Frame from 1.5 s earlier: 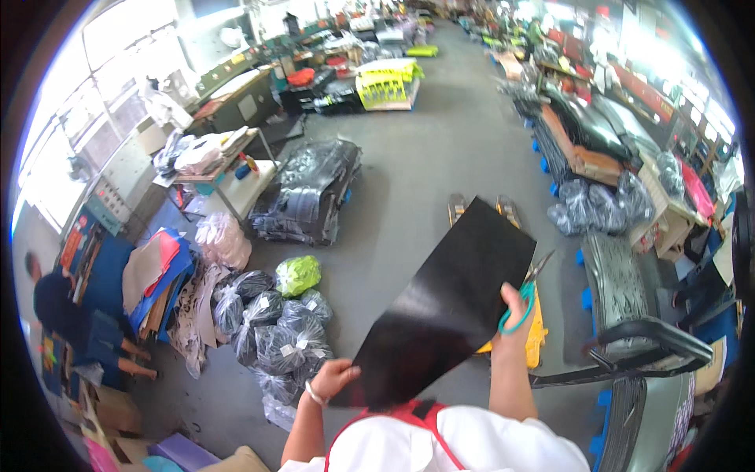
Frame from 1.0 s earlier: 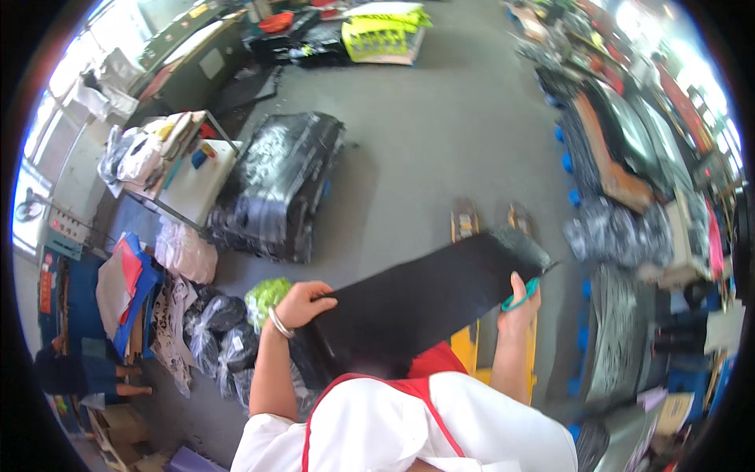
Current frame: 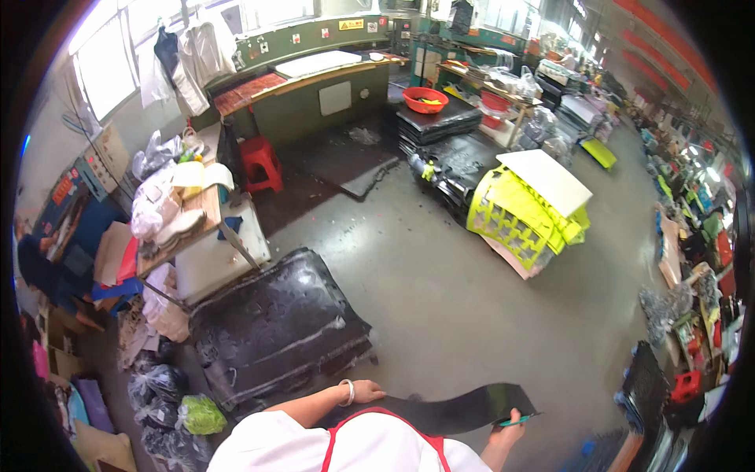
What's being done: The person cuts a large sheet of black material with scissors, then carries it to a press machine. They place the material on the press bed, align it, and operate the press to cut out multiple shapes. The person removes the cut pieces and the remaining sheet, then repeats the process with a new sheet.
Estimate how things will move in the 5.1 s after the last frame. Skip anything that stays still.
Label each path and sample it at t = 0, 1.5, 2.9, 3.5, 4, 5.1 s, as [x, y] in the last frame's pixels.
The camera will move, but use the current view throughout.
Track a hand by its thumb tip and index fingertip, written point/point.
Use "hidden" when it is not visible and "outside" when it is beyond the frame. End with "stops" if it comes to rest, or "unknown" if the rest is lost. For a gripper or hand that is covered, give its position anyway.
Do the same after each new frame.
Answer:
long black rubber strip: [434, 415] [367, 89] [342, 68] [336, 69] [296, 81] [252, 96]
teal-handled scissors: [517, 420] [403, 83] [350, 32] [315, 20] [317, 18] hidden
left hand: [384, 396]/[379, 397] [337, 92]/[334, 93] [331, 73]/[330, 69] [324, 74]/[320, 72] [260, 77]/[257, 76] [270, 83]/[267, 86]
right hand: [516, 408]/[520, 404] [398, 86]/[402, 82] [354, 35]/[352, 30] [318, 18]/[318, 17] [339, 46]/[335, 43] [348, 70]/[346, 66]

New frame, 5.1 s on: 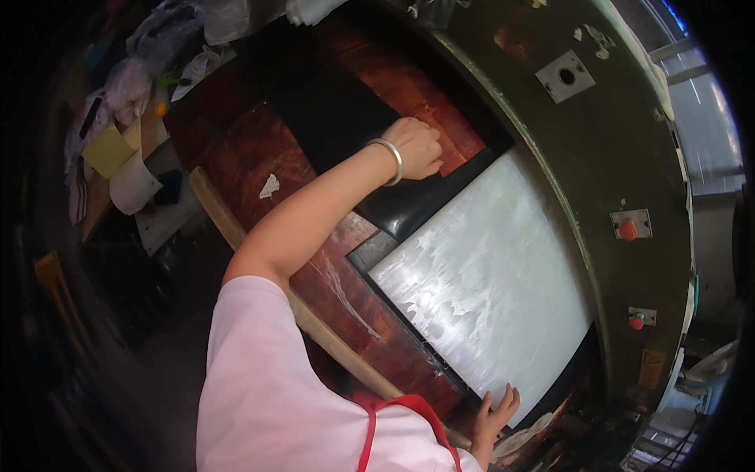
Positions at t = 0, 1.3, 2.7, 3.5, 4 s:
long black rubber strip: [342, 127] [357, 133] [360, 140] [351, 132] [369, 136]
left hand: [436, 162]/[421, 155] [441, 174]/[423, 169] [456, 156]/[431, 156] [446, 149]/[425, 151] [464, 163]/[444, 162]
right hand: [489, 396]/[510, 386] [443, 348]/[465, 330] [444, 348]/[462, 330] [446, 345]/[464, 329] [432, 338]/[457, 317]

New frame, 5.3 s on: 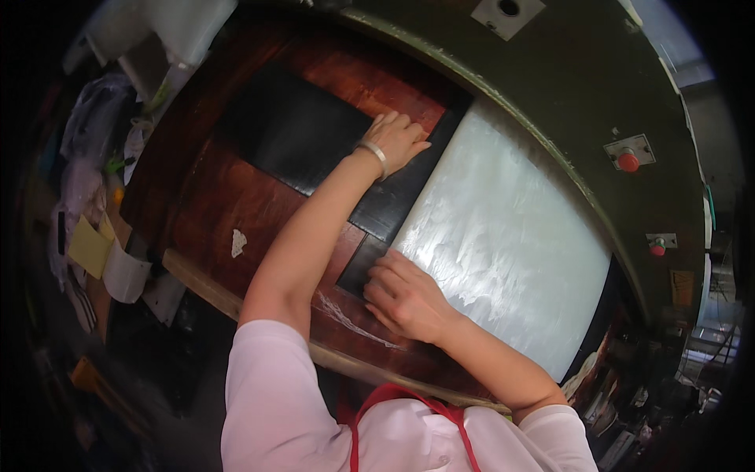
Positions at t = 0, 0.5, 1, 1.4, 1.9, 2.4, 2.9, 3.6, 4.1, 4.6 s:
long black rubber strip: [324, 147] [328, 149] [328, 149] [328, 149] [328, 149] [326, 149] [368, 157] hidden hidden hidden
white plastic cutting board: [501, 242] [510, 268] [508, 261] [512, 266] [516, 268] [492, 251] [490, 250] [534, 286] [545, 291] [532, 287]
left hand: [421, 148]/[417, 136] [362, 266]/[347, 248] [385, 255]/[351, 247] [390, 258]/[363, 247] [388, 220]/[366, 242] [294, 150]/[268, 126] [339, 173]/[330, 137] [380, 188]/[387, 185] [367, 180]/[374, 182] [348, 172]/[354, 175]
right hand: [386, 309]/[384, 290] [547, 368]/[550, 370] [562, 364]/[553, 357] [587, 371]/[565, 366] [572, 373]/[560, 358] [569, 367]/[555, 356] [569, 364]/[555, 353] [547, 356]/[536, 348] stops

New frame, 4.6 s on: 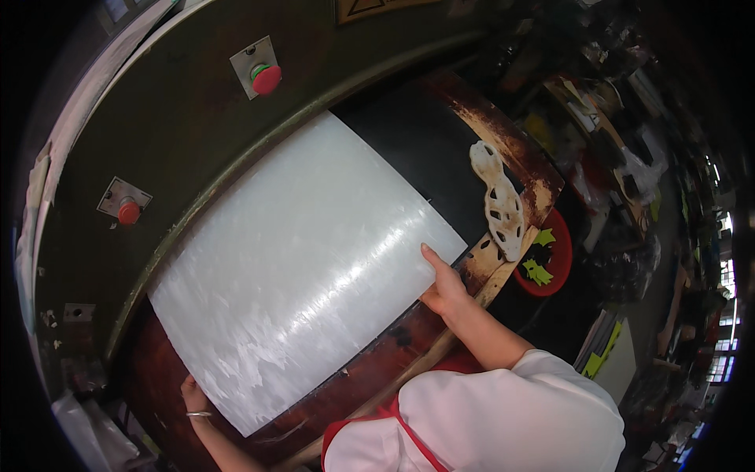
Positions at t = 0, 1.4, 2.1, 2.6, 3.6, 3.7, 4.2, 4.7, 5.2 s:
white plastic cutting board: [304, 271] [303, 277] [184, 334] stops
large black rubber sheet with cutouts: hidden hidden [557, 344] [557, 344] [530, 346] [534, 344] [592, 351] [635, 371] [601, 387]
left hand: [204, 374]/[208, 370] [207, 409]/[204, 407] [305, 336]/[288, 321] [486, 352]/[492, 343] [532, 303]/[519, 293] [541, 306]/[525, 301] [579, 380]/[576, 378] [603, 431]/[608, 423] outside
right hand: [423, 246]/[415, 248] [440, 243]/[425, 267] [477, 384]/[487, 374] [504, 404]/[508, 398] [478, 435]/[476, 438] [480, 435]/[479, 438] [530, 433]/[533, 433] [557, 360]/[547, 357] [556, 308]/[540, 302]

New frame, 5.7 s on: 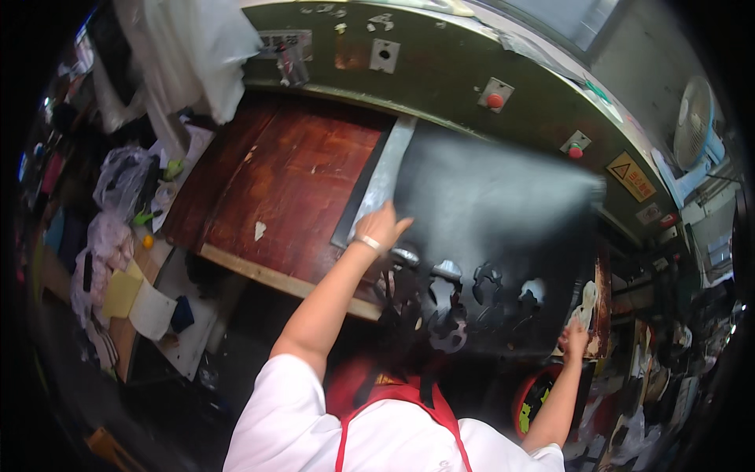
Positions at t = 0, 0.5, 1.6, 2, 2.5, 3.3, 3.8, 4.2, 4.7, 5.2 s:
white plastic cutting board: [387, 171] [387, 171] [387, 171] [387, 171] [387, 171] [387, 171] [392, 138] [389, 151] [417, 133] [417, 133]
large black rubber sheet with cutouts: [490, 242] [454, 249] [453, 249] [461, 243] [461, 243] [461, 243] [463, 221] [467, 222] [462, 231] [462, 231]
cream sole-shaped cutting die: [585, 307] [585, 307] [583, 284] [433, 190] [430, 178] [429, 165] [428, 159] [423, 172] [441, 187] [503, 211]
red-brown wooden sliding press table: [277, 189] [277, 189] [277, 189] [277, 189] [277, 189] [277, 189] [303, 153] [279, 173] [286, 180] [286, 180]
left hand: [407, 222]/[387, 207] [371, 212]/[362, 193] [377, 218]/[365, 208] [383, 222]/[374, 212] [383, 194]/[383, 185] [390, 174]/[386, 173] [387, 186]/[384, 189] [356, 191]/[352, 199] [379, 222]/[382, 204] [378, 226]/[381, 207]
right hand: [573, 317]/[570, 322] [551, 315]/[556, 325] [567, 321]/[589, 303] [421, 234]/[450, 198] [471, 212]/[494, 198] [564, 162]/[592, 174] [553, 244]/[552, 253] [487, 189]/[504, 177] [444, 215]/[464, 189] [497, 244]/[520, 225]

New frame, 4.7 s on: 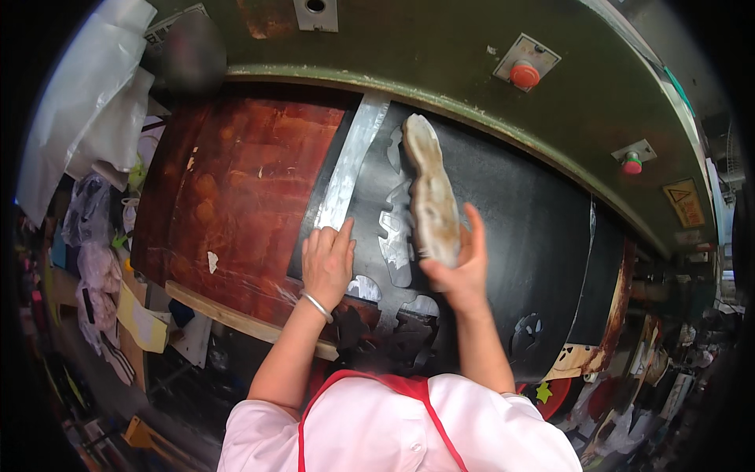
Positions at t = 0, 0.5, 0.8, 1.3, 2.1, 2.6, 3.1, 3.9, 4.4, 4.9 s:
white plastic cutting board: [353, 159] [353, 159] [353, 159] [353, 159] [353, 159] [353, 159] [353, 159] [351, 126] [343, 149] [343, 149]
large black rubber sheet with cutouts: [472, 236] [472, 236] [472, 236] [472, 236] [472, 236] [472, 236] [472, 236] [469, 200] [471, 244] [471, 244]
cream sole-shaped cutting die: [432, 195] [517, 234] [521, 237] [538, 259] [498, 207] [471, 187] [461, 167] [459, 156] [468, 194] [543, 246]
red-brown wooden sliding press table: [230, 201] [230, 201] [230, 201] [230, 201] [230, 201] [245, 160] [269, 127] [255, 143] [241, 183] [241, 183]
small curved black rubber cutout: hidden [462, 197] [462, 197] [383, 164] [371, 146] stops
left hand: [347, 245]/[349, 222] [345, 253]/[346, 229] [431, 278]/[450, 265] [403, 179]/[403, 149] [486, 351]/[504, 328] [304, 237]/[297, 215] [347, 179]/[328, 154] [341, 203]/[336, 207] [364, 226]/[368, 197] [352, 268]/[355, 242]
right hand: [427, 261]/[464, 204] [498, 302]/[537, 266] [507, 309]/[541, 273] [521, 321]/[553, 293] [491, 265]/[517, 235] [448, 217]/[500, 181] [622, 160]/[644, 186] [562, 268]/[564, 275] [438, 248]/[483, 206] [526, 303]/[559, 267]

